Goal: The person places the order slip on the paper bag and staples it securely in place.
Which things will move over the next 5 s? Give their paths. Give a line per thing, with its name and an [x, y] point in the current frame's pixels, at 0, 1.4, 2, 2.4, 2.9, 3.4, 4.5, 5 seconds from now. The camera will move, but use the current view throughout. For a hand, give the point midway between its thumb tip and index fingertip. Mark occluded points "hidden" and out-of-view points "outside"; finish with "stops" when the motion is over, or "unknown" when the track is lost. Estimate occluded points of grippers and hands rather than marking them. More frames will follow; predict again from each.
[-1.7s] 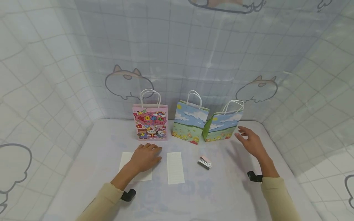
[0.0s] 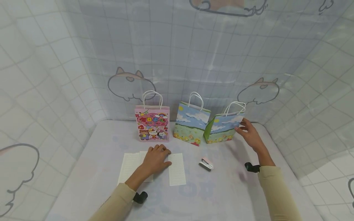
blue and green landscape paper bag: [225, 128] [225, 129] [227, 130] [228, 128] [231, 129] [232, 130] [229, 133] [225, 135]
white order slip: [177, 169] [176, 172] [176, 173] [175, 172] [173, 171] [171, 169] [169, 160] [170, 159]
left hand: [166, 160] [165, 161] [164, 160] [162, 160] [159, 160] [156, 159] [153, 156] [153, 155]
right hand: [234, 123] [237, 125] [240, 128] [242, 129] [245, 129] [247, 131] [244, 132] [240, 134]

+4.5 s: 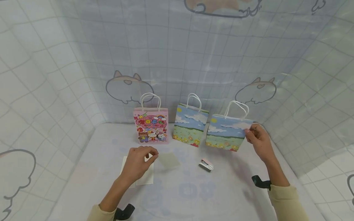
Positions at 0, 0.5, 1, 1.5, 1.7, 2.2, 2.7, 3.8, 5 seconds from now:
blue and green landscape paper bag: [228, 133] [223, 135] [221, 138] [220, 141] [220, 141] [221, 142] [217, 143] [195, 151] [180, 159]
white order slip: [169, 161] [169, 160] [170, 159] [171, 160] [170, 160] [172, 161] [176, 162] [180, 163] [181, 163]
left hand: [152, 158] [152, 157] [152, 157] [152, 157] [152, 158] [154, 159] [157, 160] [160, 162] [167, 161]
right hand: [243, 132] [239, 134] [236, 135] [236, 137] [236, 138] [237, 139] [234, 140] [211, 146] [194, 155]

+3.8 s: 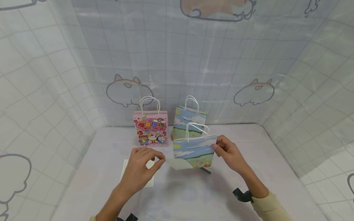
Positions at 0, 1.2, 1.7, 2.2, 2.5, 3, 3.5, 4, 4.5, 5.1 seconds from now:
blue and green landscape paper bag: [194, 152] [180, 160] stops
left hand: [159, 162] [166, 162] [167, 158] [165, 154] [166, 154] [167, 154] [168, 152] stops
right hand: [209, 146] [193, 156] [193, 158] [193, 159] [193, 160] [190, 156] [185, 151] stops

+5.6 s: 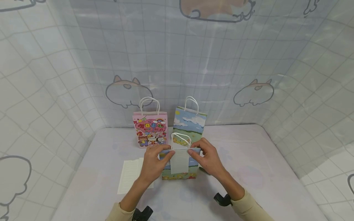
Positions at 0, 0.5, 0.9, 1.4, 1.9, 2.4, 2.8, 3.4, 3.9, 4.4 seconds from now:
right hand: [185, 151] [193, 153] [200, 154] [203, 165] [202, 168] [200, 173] [199, 176] [198, 171] [198, 174] [199, 176]

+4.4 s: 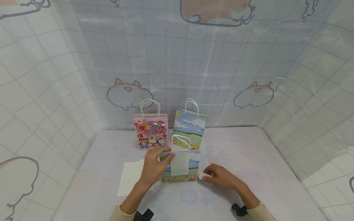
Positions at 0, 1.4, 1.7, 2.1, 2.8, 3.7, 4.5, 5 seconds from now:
small pink and white stapler: [205, 177] [207, 161] [208, 160] [209, 156] [207, 148] [197, 139] [189, 139] [187, 143]
right hand: [199, 177] [199, 163] [200, 162] [201, 158] [199, 151] [189, 142] [180, 142] [179, 146]

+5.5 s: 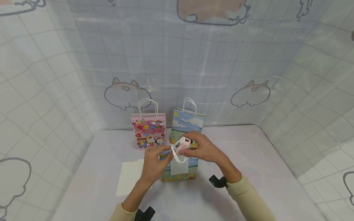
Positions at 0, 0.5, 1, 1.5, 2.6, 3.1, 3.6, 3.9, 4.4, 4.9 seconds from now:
right hand: [174, 149] [172, 150] [172, 152] [172, 153] [172, 153] [172, 154] [172, 155] [172, 154] [173, 155] [177, 158]

